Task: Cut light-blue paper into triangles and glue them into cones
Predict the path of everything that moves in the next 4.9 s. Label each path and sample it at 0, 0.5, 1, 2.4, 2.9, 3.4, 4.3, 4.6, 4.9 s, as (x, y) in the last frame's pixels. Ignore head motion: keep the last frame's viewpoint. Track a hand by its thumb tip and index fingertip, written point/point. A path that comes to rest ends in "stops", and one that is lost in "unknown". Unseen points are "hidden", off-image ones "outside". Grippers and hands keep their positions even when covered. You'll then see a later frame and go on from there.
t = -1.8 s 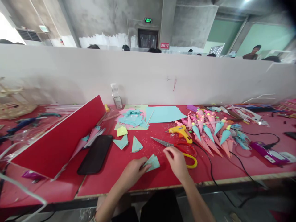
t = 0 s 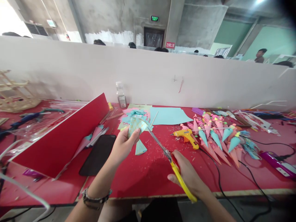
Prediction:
yellow and red scissors: (173, 164) (174, 165) (173, 164) (173, 166) (177, 168) (176, 170) (181, 166) (176, 160) (167, 161)
folded light-blue paper triangle: (136, 126) (134, 126) (143, 134) (146, 141) (136, 109) (141, 124) (144, 130) stops
folded light-blue paper triangle: (141, 148) (141, 148) (141, 148) (141, 148) (141, 148) (141, 148) (143, 140) (139, 125) (135, 123)
left hand: (140, 129)/(134, 138) (138, 129)/(133, 140) (147, 137)/(139, 146) (151, 142)/(147, 147) (140, 110)/(140, 115) (142, 123)/(142, 120) (141, 140)/(138, 140) (136, 126)/(135, 129) (136, 127)/(134, 133)
right hand: (170, 175)/(171, 162) (169, 177)/(171, 164) (169, 175)/(171, 166) (167, 174)/(170, 167) (173, 175)/(178, 172) (174, 177)/(181, 175) (179, 171)/(182, 169) (171, 173)/(175, 152) (161, 172)/(165, 154)

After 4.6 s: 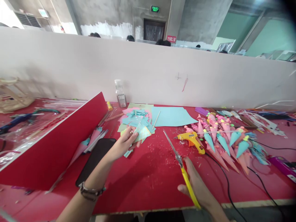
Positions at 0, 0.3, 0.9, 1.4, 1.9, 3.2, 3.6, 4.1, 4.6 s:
yellow and red scissors: (182, 167) (173, 169) (174, 168) (175, 168) (174, 169) (181, 173) (181, 173) (182, 174) (183, 170)
folded light-blue paper triangle: (142, 132) (139, 130) (143, 134) (144, 136) (146, 141) (136, 126) (141, 143) stops
folded light-blue paper triangle: (127, 151) (127, 151) (127, 151) (127, 151) (127, 151) (127, 151) (127, 151) (129, 148) (146, 136)
left hand: (138, 132)/(137, 135) (139, 134)/(136, 140) (143, 139)/(138, 147) (144, 139)/(138, 147) (147, 145)/(140, 153) (141, 128)/(139, 130) (138, 137)/(135, 132) (129, 151)/(128, 148) (146, 138)/(142, 142)
right hand: (177, 183)/(180, 158) (166, 183)/(170, 161) (168, 181)/(171, 164) (171, 176)/(172, 168) (170, 175)/(172, 169) (176, 180)/(183, 177) (179, 180)/(184, 177) (181, 179)/(186, 177) (180, 185)/(179, 164)

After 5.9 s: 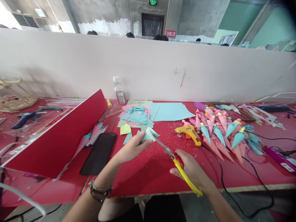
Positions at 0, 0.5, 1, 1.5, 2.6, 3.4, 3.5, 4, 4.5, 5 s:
yellow and red scissors: (175, 160) (175, 161) (178, 165) (176, 165) (179, 161) (176, 165) stops
folded light-blue paper triangle: (149, 135) (149, 137) (135, 111) (120, 130) (147, 145) stops
folded light-blue paper piece: (128, 138) (128, 138) (128, 138) (128, 138) (132, 132) (146, 137) (145, 136) (147, 135) (147, 136) (149, 142)
left hand: (152, 141)/(148, 145) (155, 142)/(152, 146) (140, 111)/(141, 118) (126, 130)/(122, 136) (130, 134)/(127, 138) (142, 139)/(142, 142) (141, 136)/(141, 139) (143, 138)/(144, 141) (145, 138)/(143, 145) (150, 144)/(145, 150)
right hand: (171, 168)/(174, 159) (169, 169)/(175, 166) (173, 172)/(181, 170) (173, 172)/(181, 169) (176, 169)/(178, 157) (171, 178)/(173, 163) (172, 177)/(174, 164) (173, 176)/(174, 165) stops

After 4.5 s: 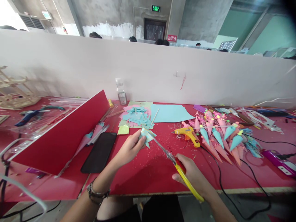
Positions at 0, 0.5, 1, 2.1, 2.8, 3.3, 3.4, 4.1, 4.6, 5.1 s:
yellow and red scissors: (177, 165) (175, 166) (172, 167) (176, 161) (164, 151) (156, 152) stops
folded light-blue paper piece: (148, 135) (149, 141) (147, 145) (130, 122) (135, 143) (132, 143) (135, 141) (147, 156) (147, 160) (139, 149)
left hand: (145, 137)/(143, 144) (150, 143)/(145, 149) (155, 151)/(153, 152) (136, 125)/(136, 127) (133, 150)/(142, 142) (136, 143)/(136, 142) (140, 143)/(138, 144) (149, 163)/(148, 163) (151, 170)/(148, 175) (141, 155)/(137, 163)
right hand: (172, 174)/(173, 165) (170, 173)/(173, 167) (166, 177)/(170, 168) (180, 165)/(182, 164) (166, 155)/(171, 153) (154, 153)/(161, 152) (153, 153)/(161, 153) (142, 164)/(141, 150) (142, 166)/(141, 160) (172, 144)/(171, 139)

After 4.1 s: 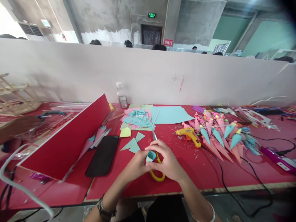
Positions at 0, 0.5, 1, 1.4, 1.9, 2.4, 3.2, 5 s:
yellow glue gun: (189, 134) (189, 134) (189, 134) (187, 133) (194, 128) (189, 134) (189, 130) (185, 129)
folded light-blue paper piece: (151, 157) (151, 160) (142, 151) (128, 141) stops
left hand: (153, 164)/(152, 164) (156, 170)/(153, 175) (144, 156)/(141, 164) (128, 144)/(124, 136) (142, 151)/(140, 155) (149, 156)/(146, 158) (170, 171)/(176, 160) (162, 183)/(165, 166)
right hand: (147, 164)/(145, 150) (147, 166)/(146, 160) (174, 144)/(173, 139) (194, 140)/(194, 136) (201, 137)/(202, 132) (193, 142)/(192, 135) (192, 138)/(193, 133) (182, 106)/(184, 105)

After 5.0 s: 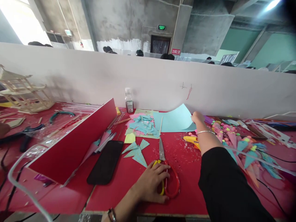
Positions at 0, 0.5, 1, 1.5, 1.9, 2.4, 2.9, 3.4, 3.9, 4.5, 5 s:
large light-blue paper sheet: (176, 121) (174, 123) (172, 123) (171, 123) (172, 122) (176, 118) (187, 103) (216, 165) (165, 177) (163, 190) (161, 191)
black smartphone: (106, 162) (106, 162) (106, 162) (106, 162) (106, 162) (106, 162) (106, 162) (106, 162) (106, 162) (106, 162) (112, 158)
left hand: (167, 201)/(171, 181) (169, 203)/(171, 181) (168, 204)/(171, 181) (167, 204)/(171, 181) (168, 204)/(172, 180) (169, 203)/(171, 181) (168, 199)/(171, 178) (168, 176)/(167, 156) (133, 178)/(130, 180) (126, 174)/(123, 179) (119, 156)/(110, 146)

